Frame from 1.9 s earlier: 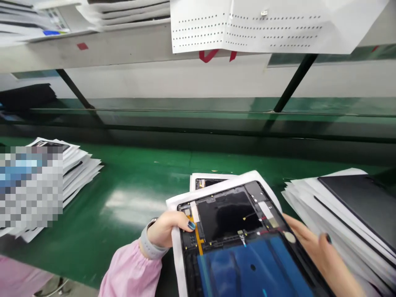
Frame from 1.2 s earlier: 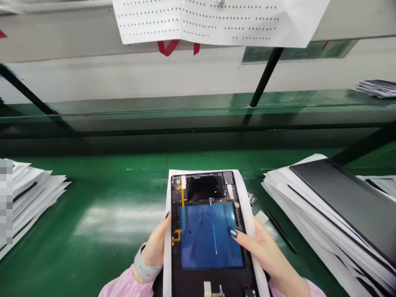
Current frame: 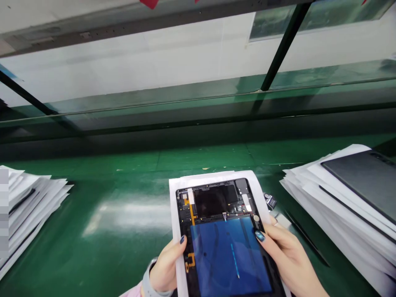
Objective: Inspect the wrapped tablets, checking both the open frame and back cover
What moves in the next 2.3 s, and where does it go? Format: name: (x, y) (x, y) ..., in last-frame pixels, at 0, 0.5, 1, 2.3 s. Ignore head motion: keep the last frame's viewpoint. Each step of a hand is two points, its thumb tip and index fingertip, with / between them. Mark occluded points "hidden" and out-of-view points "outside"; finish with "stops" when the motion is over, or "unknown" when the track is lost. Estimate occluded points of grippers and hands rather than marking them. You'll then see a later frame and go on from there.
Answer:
black tablet with white wrapping sheet: (228, 257) (222, 249) (225, 253) (220, 237)
left hand: (185, 237)/(195, 233) (183, 239)/(188, 229) unknown
right hand: (254, 230)/(252, 247) (249, 224)/(257, 244) (264, 223)/(249, 206) (253, 237)/(236, 223)

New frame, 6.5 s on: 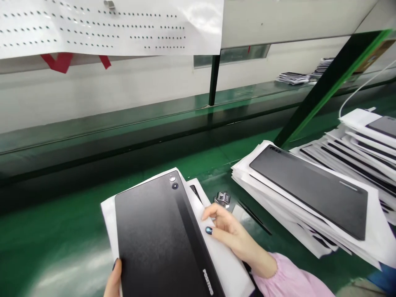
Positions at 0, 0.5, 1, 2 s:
black tablet with white wrapping sheet: (166, 247) (182, 248) (185, 257) (178, 244)
right hand: (208, 230)/(203, 220) (206, 228)/(211, 240) (205, 223)/(200, 230) (200, 229)/(194, 210)

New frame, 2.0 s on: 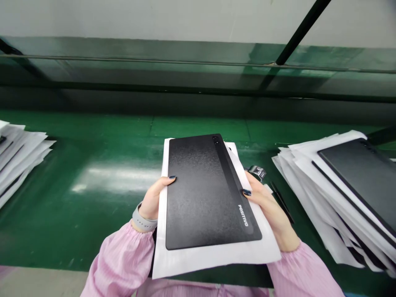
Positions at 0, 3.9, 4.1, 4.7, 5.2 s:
black tablet with white wrapping sheet: (207, 190) (206, 211) (187, 197) (195, 183) (195, 195)
right hand: (238, 188)/(229, 169) (248, 200)/(239, 182) (245, 186)/(256, 174) (238, 218)/(236, 173) (211, 246)/(194, 244)

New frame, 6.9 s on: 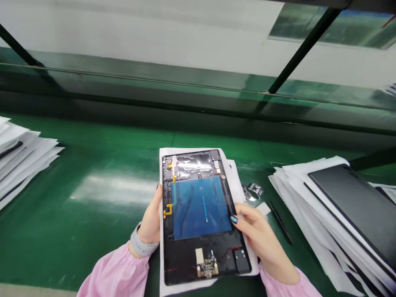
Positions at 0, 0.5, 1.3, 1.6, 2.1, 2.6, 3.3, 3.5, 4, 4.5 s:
black tablet with white wrapping sheet: (202, 213) (207, 209) (214, 225) (214, 227) (214, 227) (216, 233) (217, 232) (218, 234) (215, 238) (211, 241)
left hand: (168, 186)/(190, 188) (172, 187)/(192, 186) (179, 193)/(198, 197) (178, 193)/(198, 197) (175, 199)/(194, 198) (177, 203)/(193, 200) (176, 203)/(194, 197) (176, 203)/(194, 195) (175, 203)/(189, 195) (179, 198)/(196, 194)
right hand: (231, 214)/(233, 224) (234, 205)/(235, 210) (240, 211)/(231, 199) (243, 212)/(232, 202) (245, 216)/(233, 205) (255, 229)/(237, 212) (257, 232)/(233, 207) (257, 231)/(232, 208) (252, 237)/(234, 227) (241, 206)/(241, 186)

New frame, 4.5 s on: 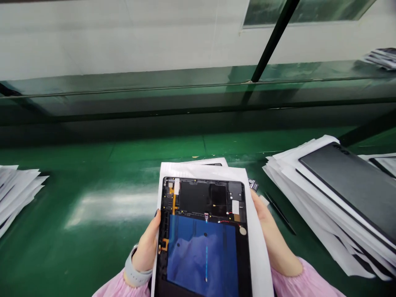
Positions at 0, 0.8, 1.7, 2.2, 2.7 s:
black tablet with white wrapping sheet: (202, 254) (200, 246) (201, 229) (203, 219) (208, 221)
left hand: (168, 211)/(181, 205) (167, 209)/(181, 201) (163, 201)/(182, 196) (168, 191)/(175, 189) (172, 193)/(169, 176)
right hand: (231, 209)/(230, 186) (228, 209)/(225, 190) (233, 199)/(225, 193) (231, 203)/(227, 194) (240, 201)/(233, 180)

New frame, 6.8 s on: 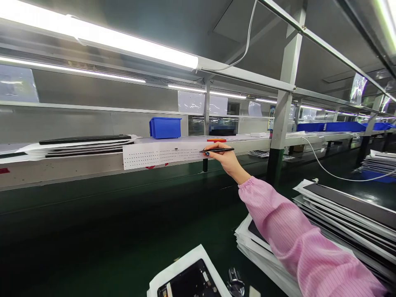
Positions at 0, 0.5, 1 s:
black tweezers: (218, 150) (230, 162) outside
right hand: (205, 153)/(207, 150) (216, 165)/(218, 162) outside

